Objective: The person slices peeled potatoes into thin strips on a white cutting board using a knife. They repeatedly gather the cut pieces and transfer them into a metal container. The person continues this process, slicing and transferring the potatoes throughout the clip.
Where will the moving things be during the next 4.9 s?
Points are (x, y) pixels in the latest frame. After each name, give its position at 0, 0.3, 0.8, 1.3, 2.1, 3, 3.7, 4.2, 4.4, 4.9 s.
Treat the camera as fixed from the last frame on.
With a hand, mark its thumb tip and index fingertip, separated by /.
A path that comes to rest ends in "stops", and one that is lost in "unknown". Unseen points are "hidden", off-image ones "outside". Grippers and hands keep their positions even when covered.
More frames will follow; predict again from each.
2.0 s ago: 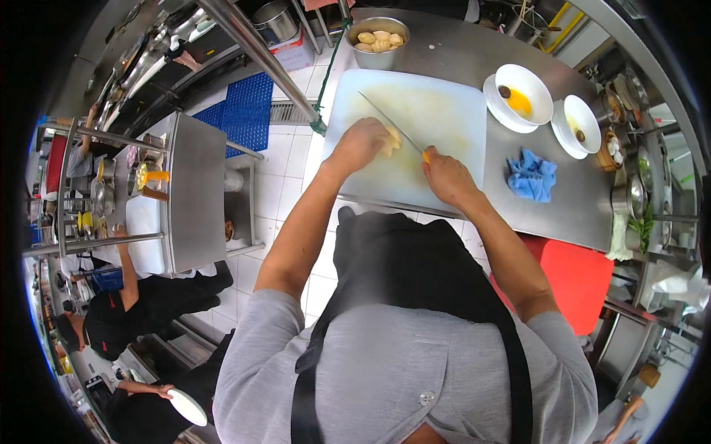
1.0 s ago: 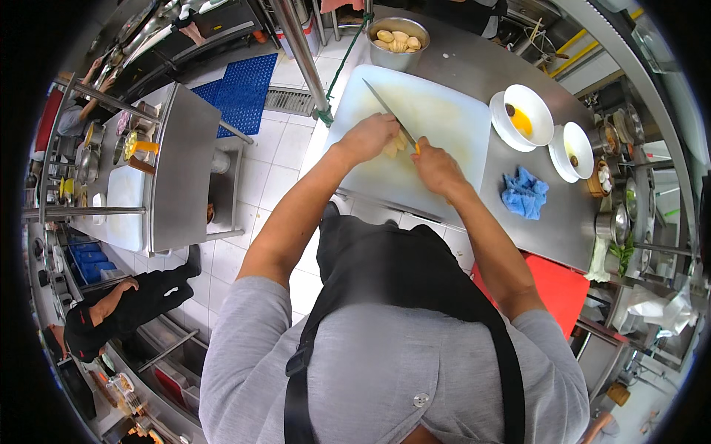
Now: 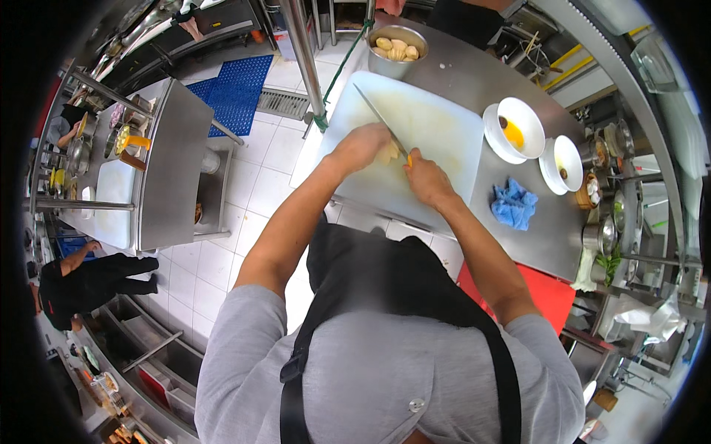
knife with orange handle: (391, 133) (393, 136) (392, 137) (391, 137) (390, 138) (419, 134) (391, 123) (371, 135) (390, 140) (382, 132)
left hand: (383, 145)/(384, 143) (381, 148)/(382, 146) (381, 146)/(386, 145) (378, 148)/(380, 147) (379, 148)/(380, 148) (421, 146)/(419, 145) (396, 148)/(392, 141) (364, 159)/(370, 150) (379, 156)/(384, 151) (378, 154)/(385, 148)
right hand: (406, 165)/(417, 161) (408, 168)/(417, 163) (411, 165)/(417, 163) (406, 168)/(416, 162) (408, 167)/(415, 162) (433, 162)/(435, 159) (413, 152)/(416, 147) (391, 170)/(396, 160) (405, 169)/(411, 164) (403, 165)/(409, 162)

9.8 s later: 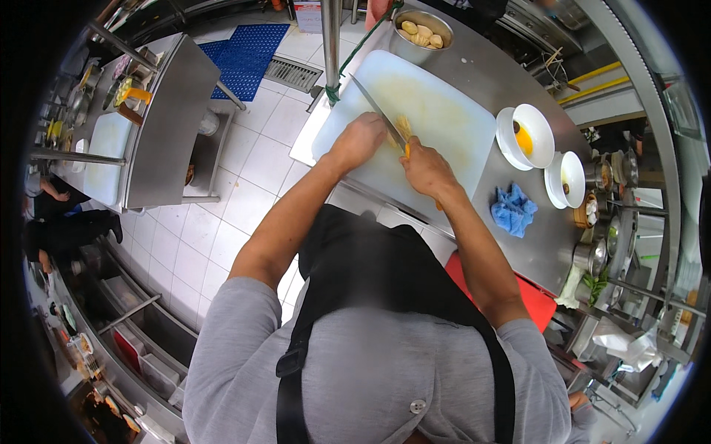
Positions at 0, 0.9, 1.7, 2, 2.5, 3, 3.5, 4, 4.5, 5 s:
knife with orange handle: (390, 127) (398, 124) (398, 125) (399, 124) (415, 115) (436, 156) (456, 158) (440, 156) (442, 163) (458, 170)
bunch of cut potato strips: (401, 129) (413, 126) (413, 127) (414, 126) (420, 121) (419, 133) stops
left hand: (381, 134)/(380, 131) (390, 131)/(389, 131) (390, 131)/(390, 130) (391, 132)/(390, 131) (388, 129)/(385, 102) (426, 171)/(440, 134) (397, 142)/(393, 102) (415, 49)/(411, 42) (433, 28)/(437, 17) (435, 104)/(439, 80)
right hand: (401, 159)/(412, 147) (409, 158)/(421, 150) (410, 158)/(423, 148) (405, 154)/(417, 143) (428, 161)/(439, 139) (458, 198)/(468, 179) (460, 204)/(466, 184) (444, 204)/(451, 187) (437, 209)/(445, 194) (456, 215)/(464, 204)

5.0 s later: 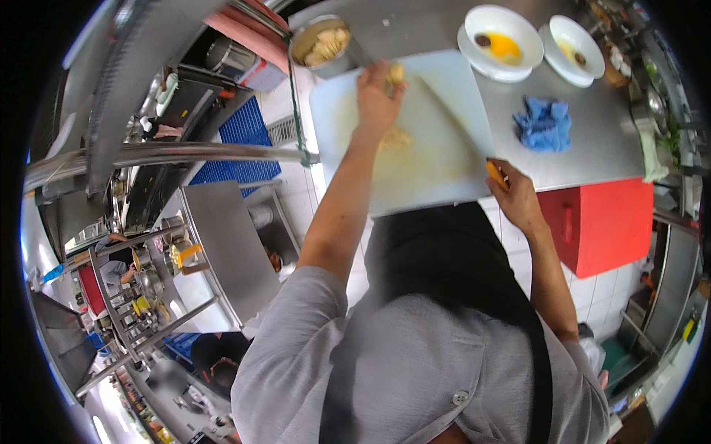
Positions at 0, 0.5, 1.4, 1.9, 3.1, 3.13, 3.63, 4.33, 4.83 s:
knife with orange handle: (464, 133) (463, 169) (403, 66) (423, 82) (402, 142) (402, 141) (404, 142) (408, 146) (420, 156)
bunch of cut potato strips: (394, 139) (403, 136) (331, 44) (338, 46) (324, 50) stops
peeled potato: (396, 73) (394, 73) (394, 73) (394, 73) (390, 148) stops
left hand: (399, 85)/(383, 62) (394, 145)/(394, 125) (319, 36)/(308, 36) (320, 38)/(313, 36) (388, 149)/(385, 140) (387, 148)/(384, 140) (386, 147)/(384, 145) (384, 144)/(383, 139) (387, 146)/(385, 138)
right hand: (491, 178)/(492, 160) (484, 204)/(474, 199) (424, 84)/(422, 92) (449, 107)/(442, 111) (430, 167)/(435, 158) (430, 168)/(435, 158) (429, 171)/(437, 160) (429, 172)/(435, 161) (448, 188)/(457, 177)

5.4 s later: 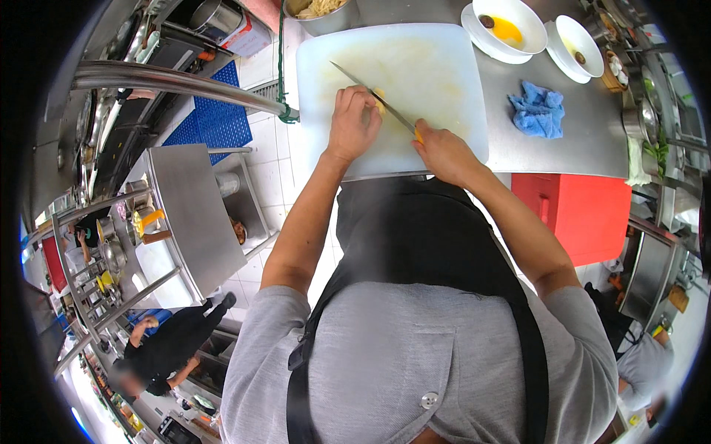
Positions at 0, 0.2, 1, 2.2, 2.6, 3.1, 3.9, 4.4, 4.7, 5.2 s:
right hand: (420, 144)/(426, 135) (425, 144)/(431, 136) (431, 154)/(438, 145) (426, 150)/(434, 140) (413, 143)/(420, 131) (425, 152)/(432, 143) (425, 155)/(432, 145) (413, 144)/(419, 136) (420, 149)/(427, 142) (419, 150)/(426, 142)

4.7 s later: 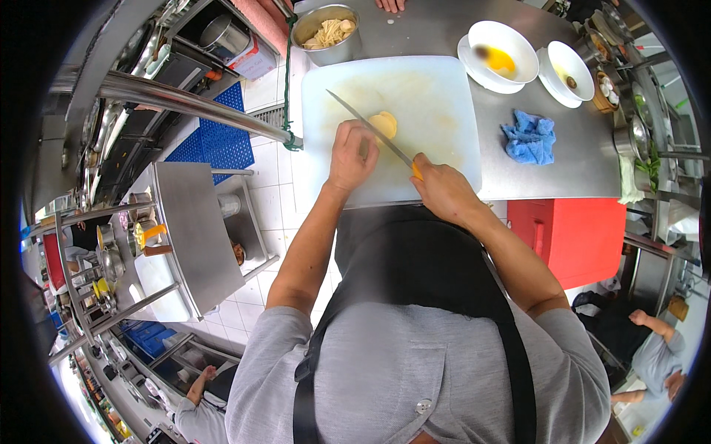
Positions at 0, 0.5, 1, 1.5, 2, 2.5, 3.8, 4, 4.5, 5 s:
right hand: (416, 178)/(423, 171) (416, 180)/(422, 172) (405, 174)/(414, 165) (384, 124)/(397, 113) (409, 173)/(416, 165) (417, 179)/(424, 172) (395, 145)/(402, 135) (382, 128)/(391, 113) (401, 159)/(409, 144) (415, 173)/(422, 166)

